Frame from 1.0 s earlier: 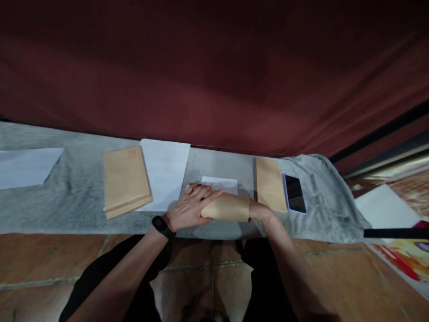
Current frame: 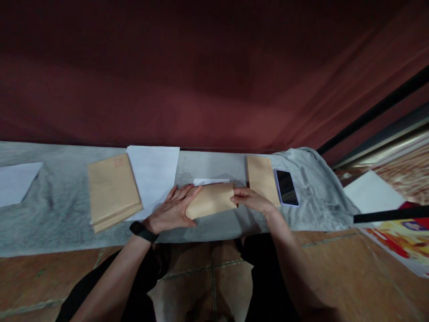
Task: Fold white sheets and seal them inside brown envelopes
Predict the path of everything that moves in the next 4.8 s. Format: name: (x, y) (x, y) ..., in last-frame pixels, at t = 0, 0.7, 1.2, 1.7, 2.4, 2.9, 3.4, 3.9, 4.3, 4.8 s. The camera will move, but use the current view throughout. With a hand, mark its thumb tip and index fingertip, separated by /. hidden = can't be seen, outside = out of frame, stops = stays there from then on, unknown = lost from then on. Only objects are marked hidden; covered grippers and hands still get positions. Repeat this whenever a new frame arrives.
folded white sheet: (211, 182) (211, 182) (211, 182) (211, 182) (213, 192) (227, 172) (222, 182) (225, 187) stops
brown envelope: (202, 201) (202, 201) (192, 196) (184, 193) (167, 189) (169, 190) (170, 190) (172, 191) (176, 193) (182, 193)
left hand: (194, 222)/(200, 187) (200, 222)/(206, 188) (195, 208)/(199, 179) (189, 204)/(189, 177) (172, 200)/(168, 171) (174, 203)/(170, 174) (175, 203)/(172, 174) (178, 205)/(176, 174) (182, 207)/(182, 176) (189, 208)/(190, 177)
right hand: (230, 202)/(231, 203) (223, 205)/(221, 207) (229, 187)/(225, 200) (219, 194)/(220, 201) (221, 192)/(231, 187) (236, 179)/(238, 180) (234, 185)/(233, 188) (237, 189)/(239, 193) (238, 188)/(240, 193) (232, 188)/(233, 193)

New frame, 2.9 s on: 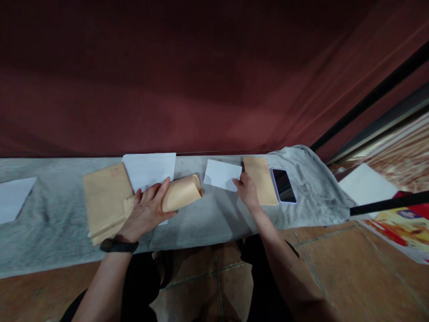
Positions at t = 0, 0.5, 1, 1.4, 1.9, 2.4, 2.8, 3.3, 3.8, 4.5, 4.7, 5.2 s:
folded white sheet: (223, 175) (217, 185) (221, 190) (223, 189) (224, 189) (226, 184) (226, 182) hidden hidden hidden hidden hidden
brown envelope: (167, 197) (168, 196) (170, 197) (174, 199) (181, 198) (192, 197) (191, 194) (198, 184) (204, 174) (206, 179) stops
left hand: (172, 209)/(167, 180) (174, 209)/(169, 180) (177, 210)/(173, 180) (181, 212)/(180, 181) (188, 212)/(187, 182) (198, 212)/(198, 182) (198, 210)/(198, 181) (198, 202)/(194, 176) (210, 197)/(208, 193) (197, 200)/(193, 187) (192, 204)/(192, 190) (209, 191)/(210, 179)
right hand: (233, 181)/(235, 182) (232, 186)/(231, 190) (235, 191)/(237, 195) (236, 189)/(237, 194) (230, 190)/(231, 194) (217, 196)/(217, 201) (218, 194)/(218, 192) (221, 190)/(220, 184) (215, 191)/(215, 186) (220, 196)/(220, 197) (222, 198)/(221, 201) (209, 199)/(210, 186)

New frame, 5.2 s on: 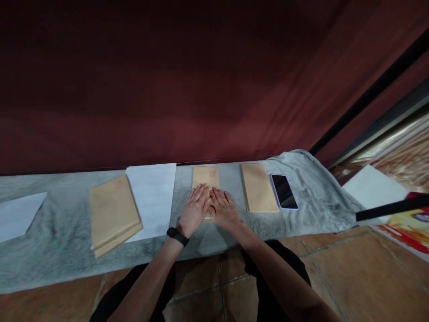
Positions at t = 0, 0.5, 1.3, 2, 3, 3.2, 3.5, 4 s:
left hand: (209, 199)/(210, 187) (212, 186)/(215, 177) (198, 220)/(203, 209) (195, 219)/(204, 213) (214, 223)/(215, 203) (209, 221)/(213, 208) (204, 220)/(211, 216) (203, 223)/(211, 221)
right hand: (209, 207)/(210, 194) (213, 206)/(209, 195) (215, 217)/(209, 209) (213, 218)/(207, 213) (216, 210)/(212, 197) (215, 210)/(211, 197) (215, 205)/(210, 197) (208, 189)/(207, 178)

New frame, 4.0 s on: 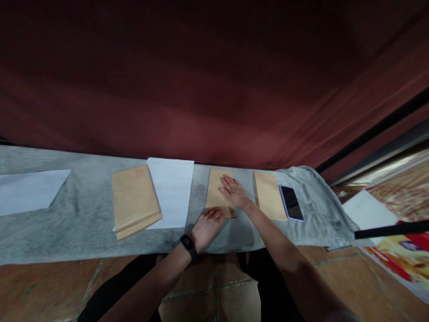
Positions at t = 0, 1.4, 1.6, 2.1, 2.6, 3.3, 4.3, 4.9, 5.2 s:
left hand: (218, 221)/(225, 220) (218, 220)/(223, 221) (219, 218)/(223, 219) (218, 215)/(224, 211) (213, 212)/(214, 199) (217, 200)/(211, 185) (219, 205)/(220, 195) (233, 218)/(231, 202) (235, 227)/(237, 209)
right hand: (222, 190)/(221, 180) (215, 188)/(212, 181) (222, 194)/(214, 190) (226, 230)/(223, 214) (221, 232)/(222, 214) (231, 205)/(231, 194) (230, 207)/(230, 194) (233, 204)/(230, 193) (234, 199)/(230, 191)

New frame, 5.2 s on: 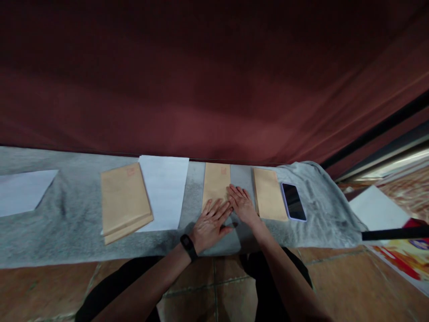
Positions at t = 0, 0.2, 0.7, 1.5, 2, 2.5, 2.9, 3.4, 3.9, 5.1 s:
left hand: (231, 229)/(234, 209) (231, 226)/(233, 209) (234, 229)/(235, 210) (234, 228)/(235, 210) (228, 226)/(228, 209) (222, 223)/(220, 205) (215, 221)/(209, 202) (210, 216)/(212, 200) (221, 198)/(223, 188) (225, 211)/(225, 197)
right hand: (231, 198)/(228, 189) (226, 196)/(223, 187) (216, 181)/(217, 171) (210, 186)/(207, 178) (218, 201)/(217, 189) (225, 207)/(225, 194) (231, 207)/(233, 194) (214, 222)/(213, 206) (212, 227)/(210, 212) (221, 225)/(223, 209)

